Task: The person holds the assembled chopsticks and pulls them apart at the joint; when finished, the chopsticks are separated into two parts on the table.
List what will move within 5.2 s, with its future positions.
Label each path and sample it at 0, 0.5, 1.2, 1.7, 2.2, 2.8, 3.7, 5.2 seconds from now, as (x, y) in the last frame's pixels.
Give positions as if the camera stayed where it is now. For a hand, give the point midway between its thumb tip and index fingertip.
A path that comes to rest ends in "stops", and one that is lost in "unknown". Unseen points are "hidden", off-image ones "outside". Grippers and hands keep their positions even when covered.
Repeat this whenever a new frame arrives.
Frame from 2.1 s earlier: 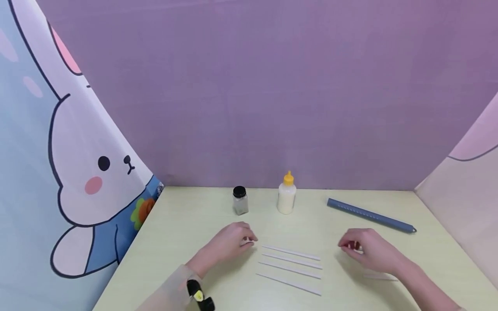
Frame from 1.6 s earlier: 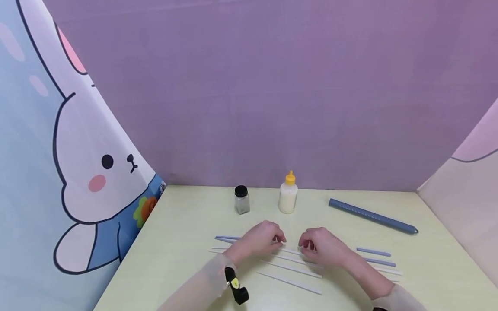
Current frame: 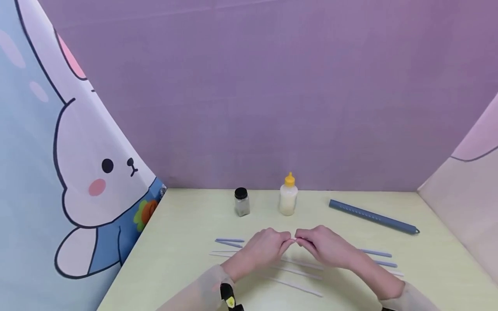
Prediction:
thin white stick: (293, 239) (293, 240) (290, 249) (290, 246) (262, 246) (233, 246) (229, 259) (220, 257)
white stick half: hidden hidden hidden hidden hidden (363, 241) (378, 281) (387, 285)
left hand: (287, 246) (285, 248) (280, 254) (280, 250) unknown

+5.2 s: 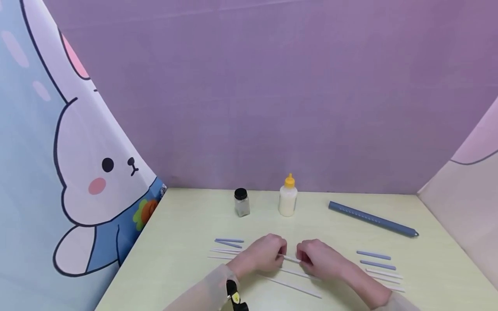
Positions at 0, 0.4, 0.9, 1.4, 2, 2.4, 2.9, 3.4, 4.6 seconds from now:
thin white stick: (291, 258) (292, 249) (289, 252) (290, 249) (289, 243) (292, 253) (250, 237) (229, 265) (226, 260)
white stick half: hidden hidden hidden hidden hidden hidden (329, 227) (366, 261) (376, 294)
right hand: (299, 262) (296, 254) (290, 256) (293, 255) (294, 250) (299, 256) (326, 232) (364, 262) (375, 297)

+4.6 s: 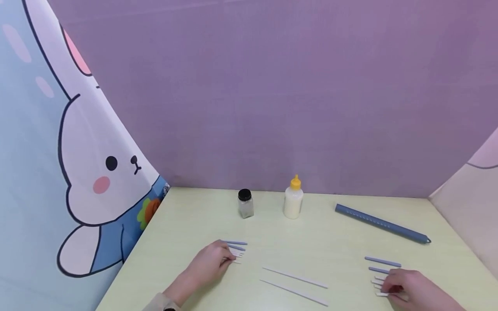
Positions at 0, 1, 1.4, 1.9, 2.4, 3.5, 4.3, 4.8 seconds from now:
thin white stick: (295, 277) (293, 278) (295, 263) (294, 254) (295, 264) (298, 250) (299, 267) (258, 254)
white stick half: (386, 295) (400, 303) (400, 303) (400, 303) hidden hidden hidden hidden
left hand: (233, 261) (280, 276) (286, 267) (288, 260) (287, 268) (290, 255) (288, 267) (257, 259)
right hand: (385, 298) (303, 283) (298, 268) (295, 262) (298, 271) (300, 259) (307, 272) (342, 255)

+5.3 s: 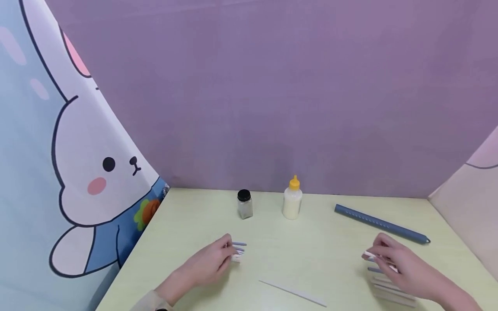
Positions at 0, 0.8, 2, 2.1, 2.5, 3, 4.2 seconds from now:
thin white stick: (236, 251) (228, 271) hidden hidden (219, 270) (219, 270) hidden
thin white stick: (293, 293) (293, 293) (293, 293) (293, 293) (293, 293) (291, 293) (296, 243)
white stick half: (373, 257) (390, 307) hidden hidden hidden (395, 301) hidden
left hand: (233, 258) (226, 272) (252, 257) (257, 258) (275, 277) (281, 290) (286, 249)
right hand: (367, 260) (390, 308) (343, 270) (335, 271) (308, 285) (299, 300) (299, 249)

